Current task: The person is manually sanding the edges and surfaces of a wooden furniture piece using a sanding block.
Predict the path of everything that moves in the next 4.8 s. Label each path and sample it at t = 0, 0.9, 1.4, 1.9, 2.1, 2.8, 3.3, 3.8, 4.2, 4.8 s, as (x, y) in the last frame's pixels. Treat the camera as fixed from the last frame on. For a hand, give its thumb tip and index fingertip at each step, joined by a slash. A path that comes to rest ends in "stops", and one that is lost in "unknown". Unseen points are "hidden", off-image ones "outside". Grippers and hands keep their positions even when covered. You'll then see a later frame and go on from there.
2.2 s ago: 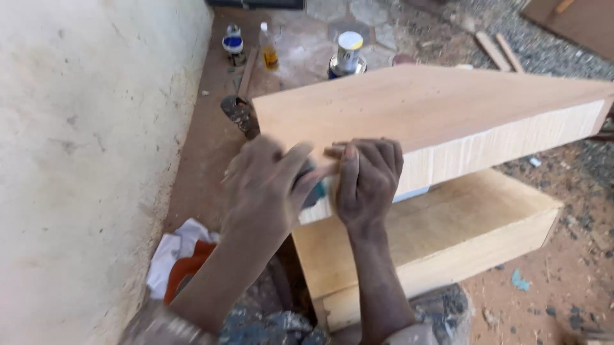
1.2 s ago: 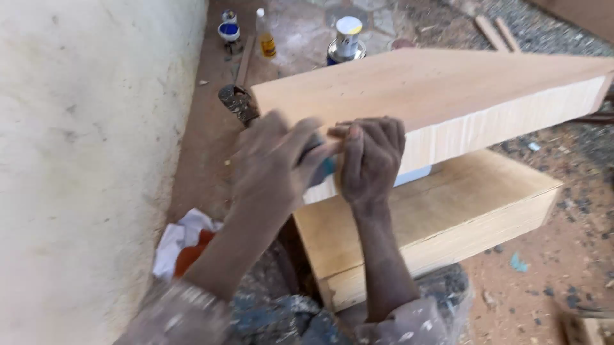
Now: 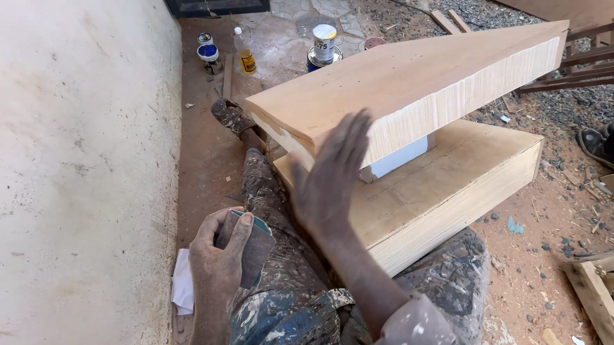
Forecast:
folded gray and teal sandpaper: (248, 245) (233, 241) (298, 204) (319, 199) (323, 202) (300, 206) (295, 137) (323, 113) (336, 87) (316, 107)
two-tier wooden furniture piece: (398, 149) (398, 149) (398, 149) (398, 149) (398, 149) (398, 149) (398, 149) (408, 127) (412, 123) (405, 131)
left hand: (250, 221)/(241, 214) (229, 214)/(207, 207) (295, 197)/(250, 171) (342, 243)/(298, 182) (317, 233)/(313, 191) (306, 226)/(273, 172) (313, 142)/(284, 104) (336, 118)/(321, 87) (352, 98)/(329, 63) (336, 112)/(320, 76)
right hand: (292, 159)/(348, 116) (261, 229)/(269, 191) (310, 219)/(303, 217) (326, 213)/(327, 211) (317, 220)/(324, 217) (322, 221)/(324, 211) (355, 91)/(350, 84) (369, 85)/(345, 112) (375, 86)/(354, 108) (373, 92)/(345, 112)

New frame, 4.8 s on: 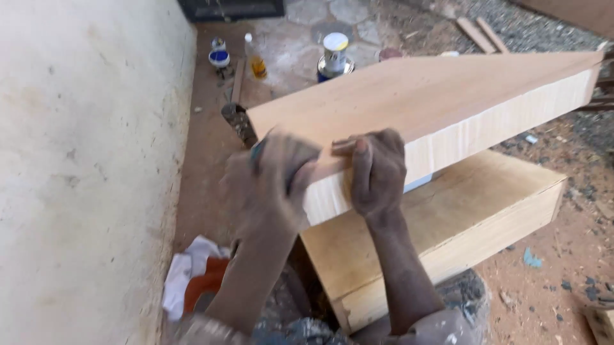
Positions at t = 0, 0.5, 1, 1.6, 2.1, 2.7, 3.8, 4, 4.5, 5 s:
folded gray and teal sandpaper: (292, 159) (299, 155) (285, 176) (239, 229) (272, 187) (287, 165) (367, 143) (311, 171) (166, 241) (315, 212)
two-tier wooden furniture piece: (411, 168) (413, 156) (414, 166) (409, 167) (415, 167) (418, 156) (408, 177) (402, 181) (398, 176) (388, 187)
left hand: (318, 163)/(295, 127) (323, 157)/(290, 126) (306, 181)/(272, 152) (262, 220)/(218, 199) (299, 191)/(265, 154) (304, 170)/(281, 137) (377, 161)/(367, 131) (332, 182)/(312, 146) (181, 228)/(137, 218) (326, 221)/(317, 186)
right hand: (363, 141)/(333, 156) (357, 137)/(335, 149) (353, 144)/(336, 153) (350, 142)/(333, 154) (346, 158)/(336, 149) (356, 150)/(338, 141) (451, 129)/(409, 122) (433, 152)/(402, 135) (420, 118)/(397, 117) (383, 153)/(394, 119)

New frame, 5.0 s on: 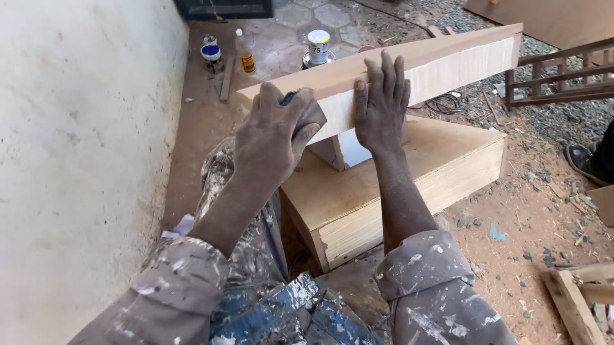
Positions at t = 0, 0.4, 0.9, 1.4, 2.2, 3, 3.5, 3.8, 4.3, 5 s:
folded gray and teal sandpaper: (305, 114) (289, 128) (285, 123) (278, 123) (346, 87) (430, 75) (450, 72) (375, 84) (384, 77) (454, 45)
two-tier wooden furniture piece: (365, 129) (369, 125) (374, 111) (366, 116) (373, 104) (360, 98) (361, 97) (372, 92) (389, 74) (381, 84)
left hand: (313, 124)/(308, 89) (290, 151)/(307, 132) (305, 153)/(305, 115) (291, 147)/(298, 116) (301, 64)/(311, 76) (294, 71)/(312, 81) (296, 75)/(318, 83) (289, 77)/(312, 82) (310, 66)/(332, 71) (303, 64)/(328, 71)
right hand: (359, 83)/(369, 62) (355, 79)/(364, 73) (397, 52)/(361, 63) (386, 68)/(360, 67) (308, 115)/(337, 79) (416, 71)/(449, 70) (436, 66)/(470, 68) (340, 111)/(371, 80) (341, 109)/(377, 75) (436, 49)/(467, 46)

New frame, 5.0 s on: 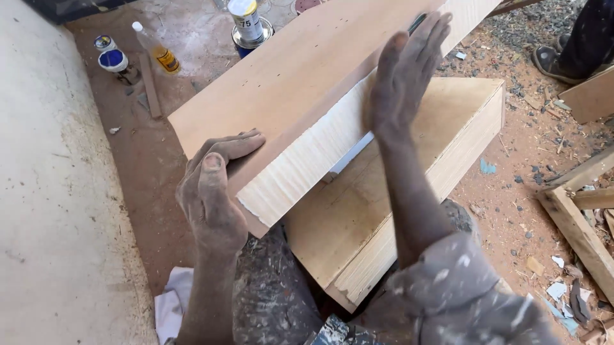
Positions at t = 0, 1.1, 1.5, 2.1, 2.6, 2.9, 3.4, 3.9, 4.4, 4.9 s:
folded gray and teal sandpaper: (418, 25) (343, 145) (315, 189) (323, 114) (334, 117) (347, 112) (342, 125) (361, 80) (292, 127) (429, 37)
two-tier wooden furniture piece: (341, 144) (308, 210) (312, 190) (338, 113) (333, 117) (325, 120) (332, 126) (329, 120) (363, 111) (368, 131)
left hand: (217, 162)/(258, 143) (146, 194)/(213, 186) (170, 163)/(227, 175) (223, 94)/(247, 105) (233, 92)/(263, 104) (205, 94)/(250, 99) (206, 96)/(258, 109) (207, 109)/(253, 115) (209, 112)/(247, 112) (222, 126)/(247, 130)
right hand: (397, 45)/(434, 15) (290, 268)/(274, 254) (306, 188)/(356, 161) (353, 41)/(347, 71) (371, 45)/(366, 68) (380, 35)/(373, 57) (368, 45)/(371, 57) (412, 7)/(405, 21) (274, 138)/(284, 109) (409, 58)/(439, 25)

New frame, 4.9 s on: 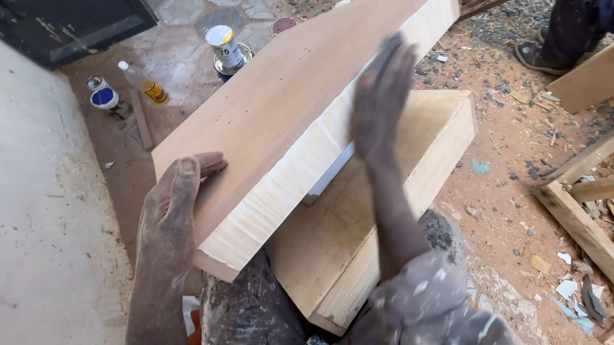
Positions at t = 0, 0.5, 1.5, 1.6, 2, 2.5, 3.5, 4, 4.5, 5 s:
folded gray and teal sandpaper: (387, 55) (385, 46) (425, 31) (389, 47) (400, 27) (400, 47) (163, 313) (184, 321) (217, 296) (221, 255)
two-tier wooden furniture piece: (321, 158) (320, 159) (331, 156) (325, 159) (328, 151) (335, 154) (324, 168) stops
left hand: (184, 164)/(217, 162) (193, 169)/(220, 166) (204, 159)/(228, 156) (208, 160)/(230, 159) (191, 161)/(221, 160) (201, 163)/(230, 156) (168, 338)/(149, 329) outside/(167, 324) (217, 312)/(208, 280) (232, 275)/(233, 255)
right hand: (370, 77)/(396, 42) (373, 74)/(397, 34) (412, 52)/(438, 27) (367, 76)/(396, 36) (382, 39)/(393, 17) (389, 64)/(418, 37) outside/(229, 257) (298, 169)/(335, 123) (255, 264)/(263, 226) (253, 152)/(236, 138)

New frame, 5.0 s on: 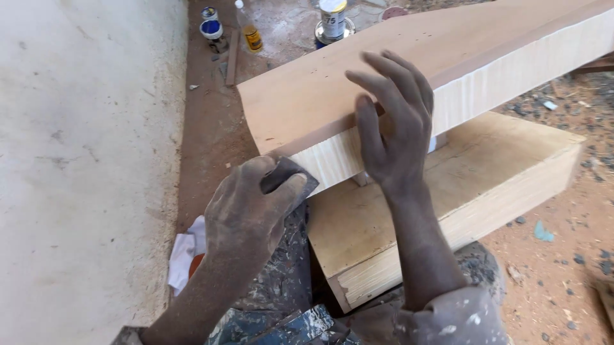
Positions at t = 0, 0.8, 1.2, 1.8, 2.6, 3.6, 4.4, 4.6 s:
folded gray and teal sandpaper: (287, 178) (283, 173) (288, 168) (298, 168) (281, 165) (254, 169) (342, 143) (338, 145)
two-tier wooden furniture piece: (408, 139) (426, 133) (429, 130) (415, 140) (402, 150) (385, 157) (385, 160) (374, 159)
left hand: (288, 201)/(300, 181) (306, 187)/(296, 184) (307, 179)/(321, 171) (312, 167)/(320, 170) (311, 166)/(294, 172) (262, 172)/(265, 181) (329, 146)/(343, 159) (338, 161)/(338, 136)
right hand: (359, 94)/(349, 76) (383, 82)/(353, 102) (394, 84)/(355, 104) (422, 83)/(368, 100) (427, 116)/(370, 96) (408, 118)/(362, 103) (399, 115)/(353, 108) (344, 178)/(358, 107)

